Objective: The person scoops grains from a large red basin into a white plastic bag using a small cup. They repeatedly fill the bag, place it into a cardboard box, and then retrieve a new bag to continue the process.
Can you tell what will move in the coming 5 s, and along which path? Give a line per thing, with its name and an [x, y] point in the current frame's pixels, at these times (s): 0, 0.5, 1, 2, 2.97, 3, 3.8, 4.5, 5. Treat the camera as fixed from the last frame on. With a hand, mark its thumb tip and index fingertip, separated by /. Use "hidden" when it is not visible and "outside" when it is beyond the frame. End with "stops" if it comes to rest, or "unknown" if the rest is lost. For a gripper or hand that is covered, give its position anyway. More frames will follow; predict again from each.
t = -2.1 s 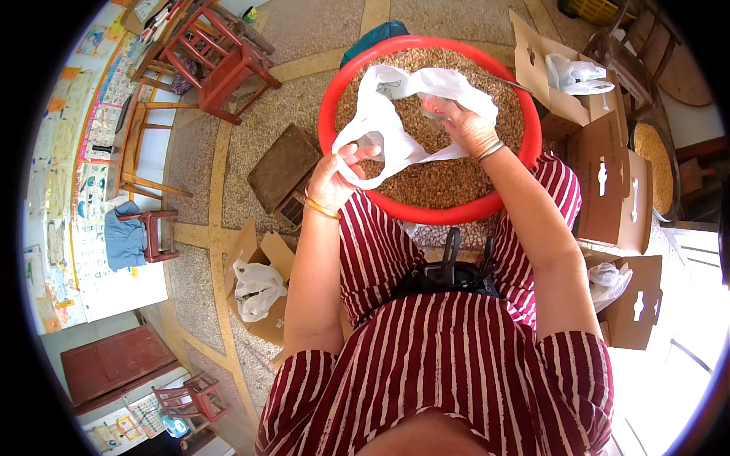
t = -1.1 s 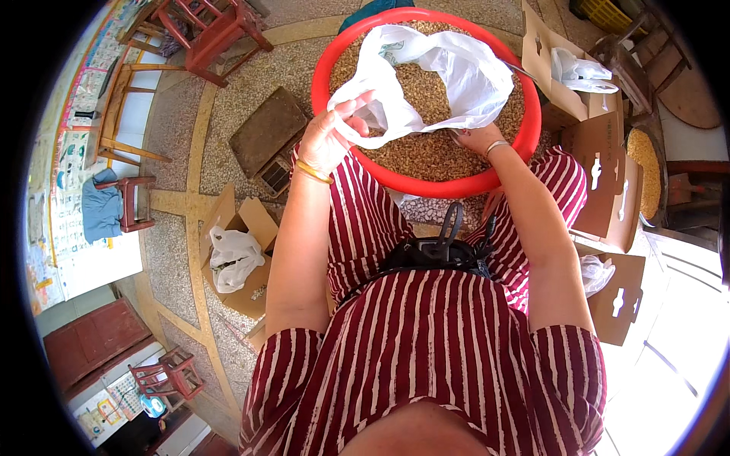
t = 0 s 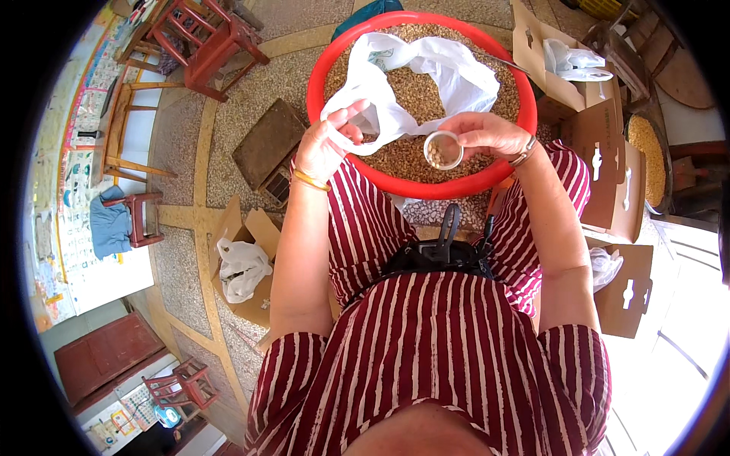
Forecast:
small clear cup with red label: [444, 149] [439, 91] [435, 80] hidden [452, 148] [452, 148] [465, 141] [480, 134] [480, 134]
left hand: [321, 125]/[342, 110] [323, 126]/[346, 112] [324, 126]/[345, 111] [321, 126]/[339, 109] [313, 122]/[332, 102] [313, 122]/[332, 103] [313, 119]/[330, 100] [309, 121]/[326, 105] [305, 123]/[321, 107]
right hand: [459, 140]/[442, 132] [441, 103]/[442, 79] [445, 101]/[437, 78] [456, 130]/[454, 126] [449, 151]/[449, 145] [449, 151]/[449, 145] [465, 149]/[462, 153] [661, 180]/[657, 179] [593, 177]/[591, 169]

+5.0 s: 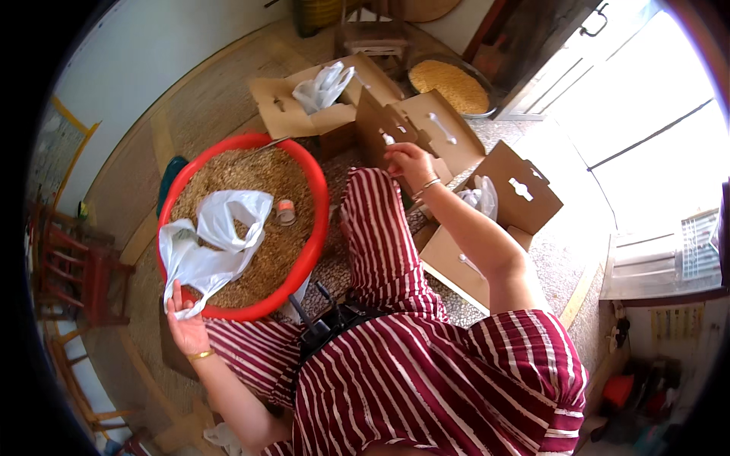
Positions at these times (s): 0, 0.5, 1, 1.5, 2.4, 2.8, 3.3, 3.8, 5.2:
white plastic bag: [212, 243] [212, 241] [204, 242] [201, 252] [200, 246] stops
small clear cup with red label: [285, 211] [285, 211] [283, 210] [282, 216] [280, 226] [262, 252] [226, 205] [219, 206] [265, 250]
right hand: [394, 153]/[388, 149] [345, 173]/[341, 169] [292, 217]/[293, 211] [288, 215]/[280, 204] [279, 224]/[285, 218] [258, 235]/[268, 243] [230, 209]/[217, 186] [232, 207]/[219, 186] [264, 238]/[271, 240]

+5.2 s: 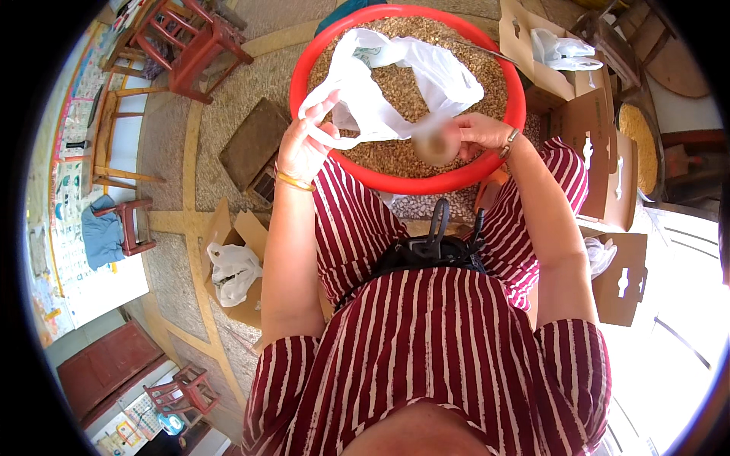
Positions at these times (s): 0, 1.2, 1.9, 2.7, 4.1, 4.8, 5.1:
small clear cup with red label: [437, 141] [419, 84] [451, 122] [440, 144] [429, 109] [435, 138] [435, 145]
right hand: [446, 131]/[442, 137] [430, 88]/[435, 64] [452, 129]/[459, 118] [451, 131]/[442, 136] [446, 101]/[430, 92] [434, 145]/[437, 133] [441, 136]/[440, 138]

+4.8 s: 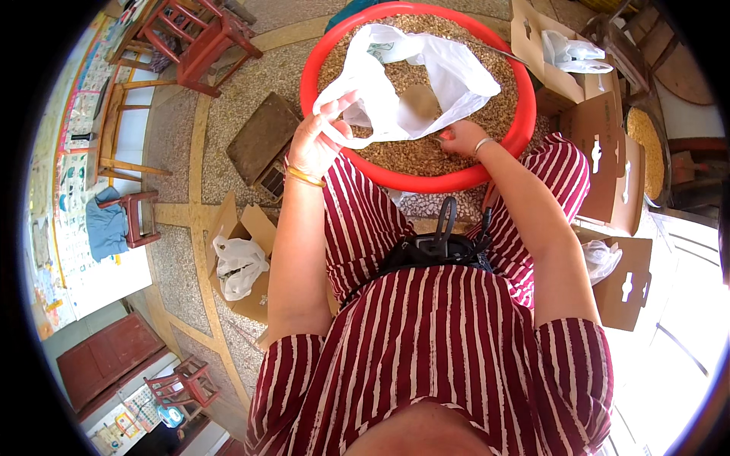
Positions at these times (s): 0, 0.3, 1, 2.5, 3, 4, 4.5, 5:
white plastic bag: [404, 84] [405, 84] [402, 83] [406, 76] [415, 78] stops
small clear cup with red label: [445, 137] [445, 144] [433, 79] [445, 133] [445, 142] [425, 66] [437, 150] [440, 134]
left hand: [313, 118]/[334, 101] [313, 119]/[332, 103] [311, 119]/[342, 111] [326, 121]/[336, 83] [321, 117]/[329, 81] [324, 120]/[348, 87] [316, 120]/[337, 86] [317, 117]/[341, 85]
right hand: [443, 144]/[447, 132] [451, 135]/[450, 137] [435, 93]/[439, 65] [444, 137]/[451, 127] [453, 131]/[448, 131] [435, 87]/[431, 55] [445, 140]/[439, 133] [441, 141]/[446, 127]

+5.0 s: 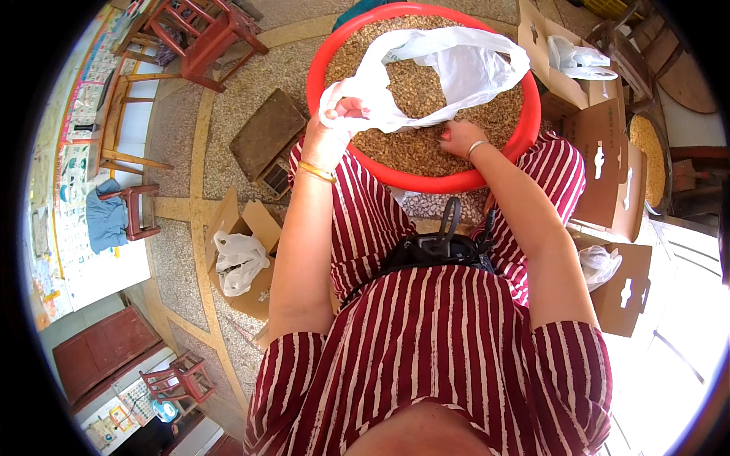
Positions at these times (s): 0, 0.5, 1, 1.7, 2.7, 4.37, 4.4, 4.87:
small clear cup with red label: [445, 136] [448, 146] [448, 78] [454, 76] [440, 145] [456, 124] [455, 133] [460, 124]
right hand: [445, 142]/[450, 128] [457, 133]/[448, 133] [448, 89]/[454, 64] [476, 78]/[466, 64] [438, 140]/[443, 137] [473, 114]/[460, 106] [468, 123]/[457, 117] [461, 129]/[467, 111]

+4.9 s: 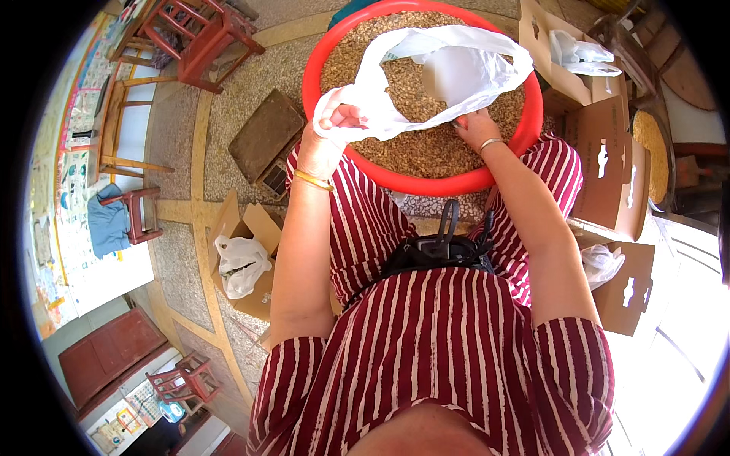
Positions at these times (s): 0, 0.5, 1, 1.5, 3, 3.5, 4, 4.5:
white plastic bag: [424, 78] [424, 78] [422, 80] [423, 77] [404, 74] [405, 79] stops
small clear cup with red label: [460, 122] [444, 138] [447, 131] [410, 76] [448, 137] [457, 136] [442, 145] [450, 139]
left hand: [319, 120]/[347, 89] [318, 119]/[344, 89] [321, 121]/[349, 90] [331, 103]/[344, 93] [297, 108]/[312, 90] [306, 126]/[325, 100] [301, 128]/[324, 100] [312, 123]/[330, 99]
right hand: [461, 127]/[466, 109] [441, 144]/[445, 136] [459, 118]/[450, 119] [426, 88]/[423, 77] [460, 133]/[453, 126] [456, 143]/[465, 121] [445, 153]/[448, 135] [462, 133]/[459, 136]

